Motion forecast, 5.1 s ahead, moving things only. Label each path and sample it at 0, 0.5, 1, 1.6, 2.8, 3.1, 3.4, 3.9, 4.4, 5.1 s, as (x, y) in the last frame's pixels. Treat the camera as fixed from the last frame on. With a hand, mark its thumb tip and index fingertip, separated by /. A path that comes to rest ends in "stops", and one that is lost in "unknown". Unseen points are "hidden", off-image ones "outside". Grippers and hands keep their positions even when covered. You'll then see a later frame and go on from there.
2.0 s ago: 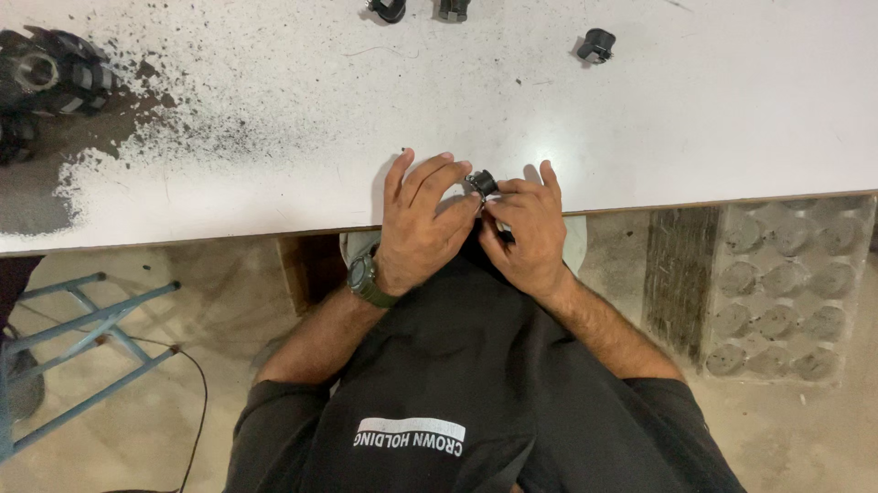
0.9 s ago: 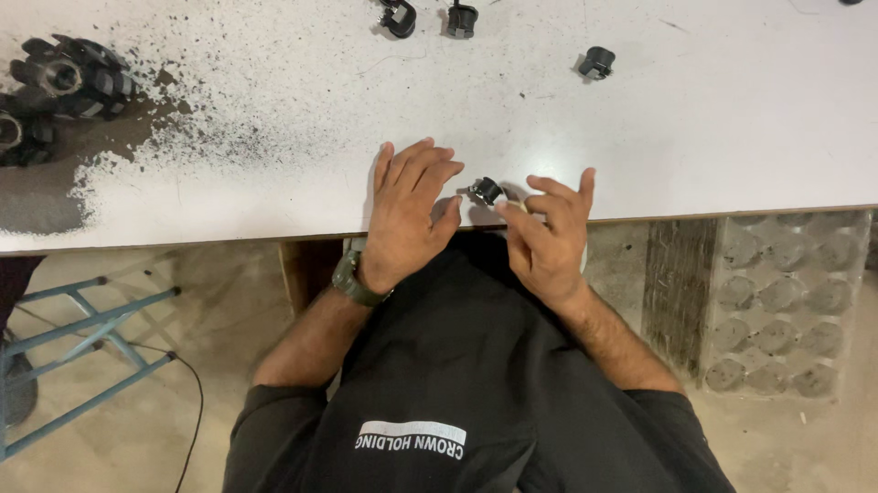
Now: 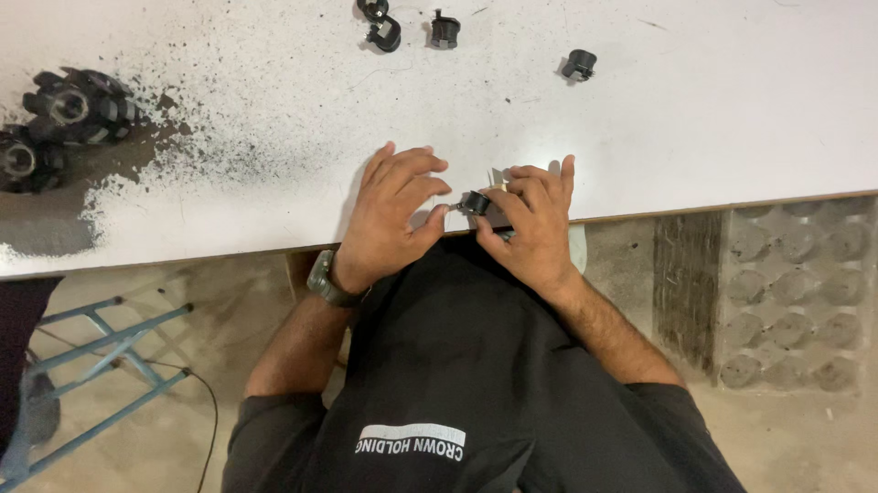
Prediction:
small blade knife with taped handle: (501, 185) (501, 186) (497, 187) (510, 204) (539, 177) (518, 174) (487, 164) (502, 180) (492, 223) (491, 231)
small black coil bobbin: (475, 203) (476, 204) (476, 205) (478, 204) (552, 119) stops
small black coil bobbin: (444, 30) (444, 30) (444, 30) (444, 30) (448, 22) (452, 155) (449, 193) (474, 196) stops
left hand: (441, 210)/(446, 193) (453, 213)/(454, 205) (460, 217)/(463, 207) (460, 211)/(455, 209) (476, 14)/(434, 15) (448, 168)/(457, 140) (452, 203)/(461, 181) (460, 213)/(459, 206) (461, 213)/(458, 204) (468, 214)/(467, 208)
right hand: (480, 219)/(484, 194) (479, 221)/(487, 197) (474, 223)/(484, 199) (495, 219)/(497, 212) (537, 185)/(543, 172) (519, 197)/(506, 184) (467, 212)/(472, 171) (478, 213)/(492, 193) (489, 227)/(496, 219) (482, 224)/(485, 217)

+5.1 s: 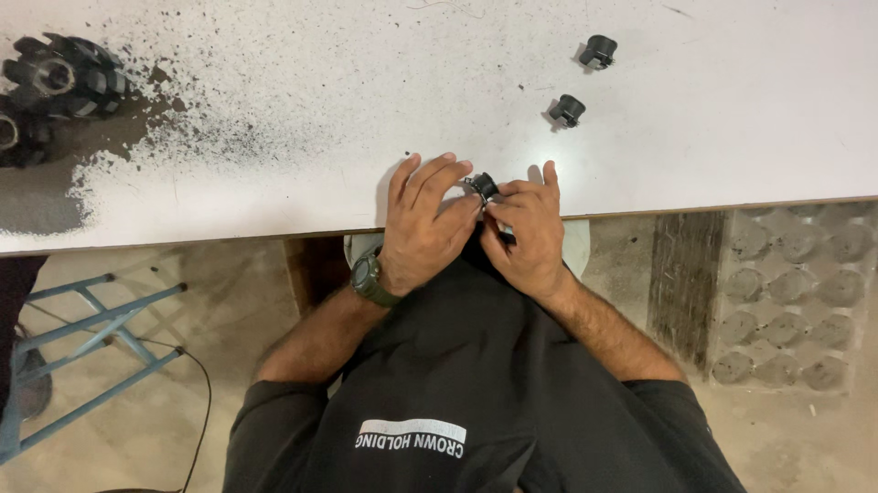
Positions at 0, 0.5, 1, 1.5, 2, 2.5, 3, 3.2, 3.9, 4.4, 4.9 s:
small blade knife with taped handle: (497, 223) (490, 218) (493, 218) (514, 169) (512, 172) (513, 173) (508, 175) (506, 173) (499, 229) (545, 168) (520, 162)
small black coil bobbin: (481, 186) (480, 185) (480, 186) (485, 183) (483, 188) (484, 187) (481, 190) (480, 192) (488, 195) (540, 137) (592, 99)
left hand: (474, 205)/(474, 199) (464, 203)/(465, 193) (462, 203)/(464, 197) (462, 197)/(464, 178) (461, 195)/(460, 183) (460, 195)/(461, 188) (466, 203)/(465, 197) (463, 193)/(462, 183) (469, 206)/(462, 205) (473, 164)/(461, 163) unknown
right hand: (487, 216)/(491, 209) (488, 221)/(490, 223) (491, 211)/(487, 207) (486, 202)/(497, 176) (484, 205)/(496, 182) (483, 205)/(495, 184) (479, 209)/(493, 187) (481, 210)/(494, 187) (492, 224)/(494, 216) (538, 181)/(544, 165) (520, 179)/(514, 165)

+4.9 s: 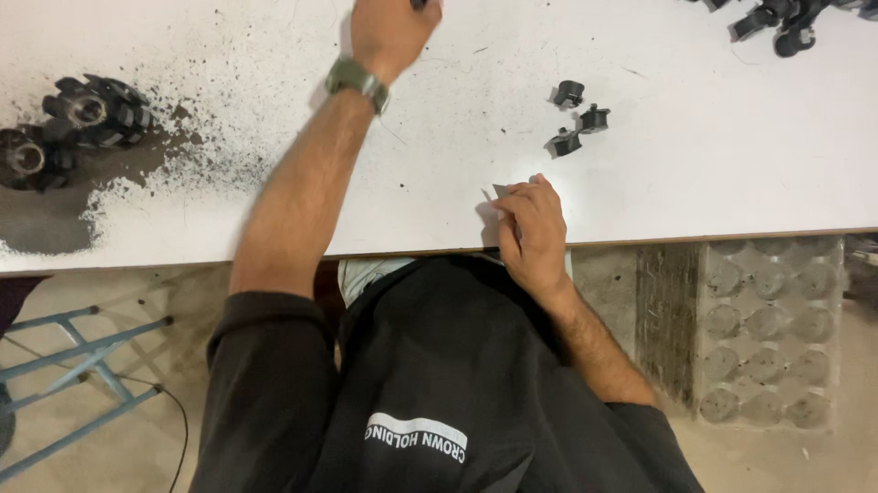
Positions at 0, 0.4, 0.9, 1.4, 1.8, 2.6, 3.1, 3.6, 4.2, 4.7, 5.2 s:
small blade knife with taped handle: (503, 196) (481, 197) (491, 204) (494, 202) (487, 254) (486, 253) (478, 248) (504, 224) (498, 204) (495, 207) (485, 257)
small black coil bobbin: hidden (457, 219) (470, 220) (473, 219) (473, 223) (474, 221) (472, 220) (473, 216) (470, 215) (471, 224) (475, 226)
right hand: (503, 212)/(498, 199) (465, 237)/(470, 202) (466, 236)/(480, 210) (468, 239)/(484, 210) (481, 253)/(489, 243) (480, 248)/(482, 242) (480, 245)/(474, 242) (493, 241)/(492, 229) (471, 232)/(483, 211) (476, 241)/(485, 216) (477, 251)/(479, 245)

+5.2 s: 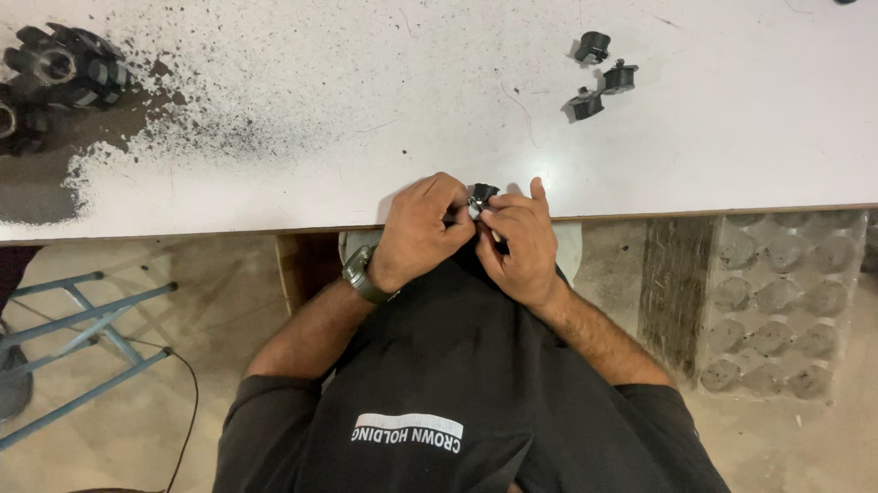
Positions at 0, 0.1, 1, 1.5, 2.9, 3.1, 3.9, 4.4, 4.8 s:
small blade knife with taped handle: (492, 230) (491, 230) outside (503, 168) (553, 182) (536, 198) (512, 206) stops
black stator with metal hub: (55, 64) (55, 64) (55, 64) (55, 64) (478, 187) stops
black stator with metal hub: (10, 122) (10, 122) (10, 122) outside (295, 25) stops
left hand: (462, 208)/(458, 203) (463, 210)/(459, 202) (135, 94)/(34, 61) outside (501, 224)/(507, 124) (494, 201)/(497, 161) (481, 199)/(482, 185) stops
right hand: (485, 224)/(487, 218) (484, 224)/(485, 218) (545, 5)/outside (494, 177)/(497, 165) (544, 194)/(565, 178) (532, 206)/(550, 192) (505, 205)/(509, 193) (504, 205)/(510, 195) (502, 207)/(502, 195)

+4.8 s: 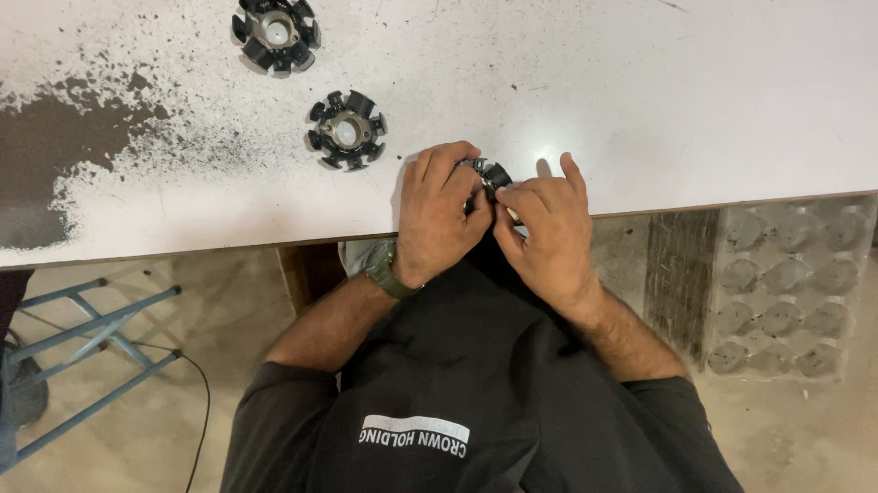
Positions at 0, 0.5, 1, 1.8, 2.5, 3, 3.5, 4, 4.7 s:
small blade knife with taped handle: (509, 210) (512, 203) (511, 202) (499, 207) (495, 207) (495, 209) (510, 195) (626, 126) (497, 197)
black stator with metal hub: (477, 190) (474, 189) (473, 189) (476, 195) (476, 196) (478, 196) (503, 193) (633, 106) (637, 105)
black stator with metal hub: (346, 130) (346, 130) (346, 130) (346, 130) (346, 130) (346, 130) (346, 130) (421, 160) (455, 183)
left hand: (480, 195)/(474, 187) (471, 186)/(466, 166) (462, 187)/(467, 172) (460, 184)/(459, 173) (450, 195)/(453, 178) (454, 197)/(453, 185) (435, 180)/(412, 155) (454, 198)/(408, 98) (460, 187)/(453, 170)
right hand: (503, 208)/(502, 196) (506, 200)/(512, 190) (502, 197)/(508, 190) (488, 202)/(494, 193) (486, 204)/(491, 198) (485, 205)/(491, 203) (515, 200)/(516, 194) (617, 131)/(632, 122) (488, 196)/(495, 184)

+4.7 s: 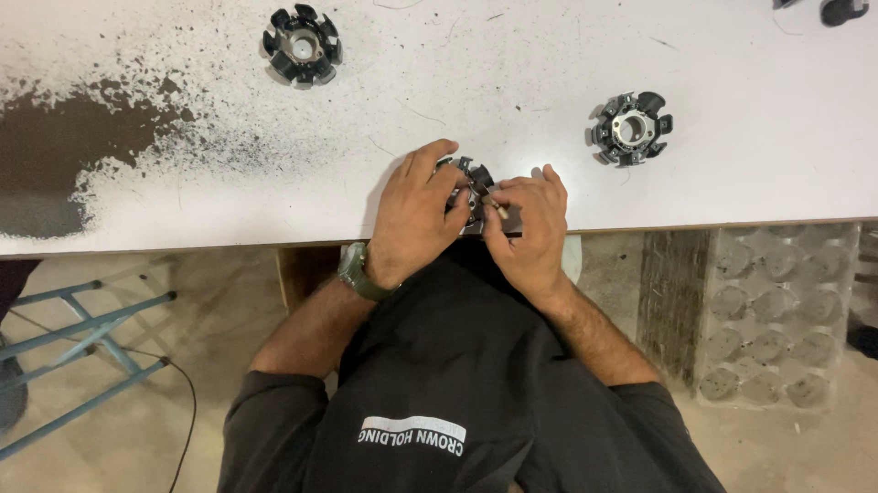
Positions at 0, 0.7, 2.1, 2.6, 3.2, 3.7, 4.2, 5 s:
small blade knife with taped handle: (499, 210) (494, 210) (502, 203) (501, 197) (488, 208) (484, 208) (586, 177) (498, 197)
black stator with metal hub: (460, 194) (462, 196) (460, 197) (459, 194) (465, 201) (466, 204) (562, 172) (603, 152)
black stator with metal hub: (302, 45) (302, 45) (302, 45) (302, 45) (302, 45) (302, 45) (304, 45) (445, 182)
left hand: (464, 198)/(458, 182) (469, 197)/(464, 187) (458, 189)/(452, 171) (453, 196)/(458, 179) (447, 193)/(446, 180) (446, 203)/(447, 189) (357, 72)/outside (459, 200)/(460, 174)
right hand: (491, 209)/(498, 196) (488, 207)/(492, 196) (492, 199)/(498, 189) (489, 195)/(494, 184) (480, 207)/(482, 195) (480, 209)/(479, 198) (571, 172)/(579, 164) (497, 206)/(506, 195)

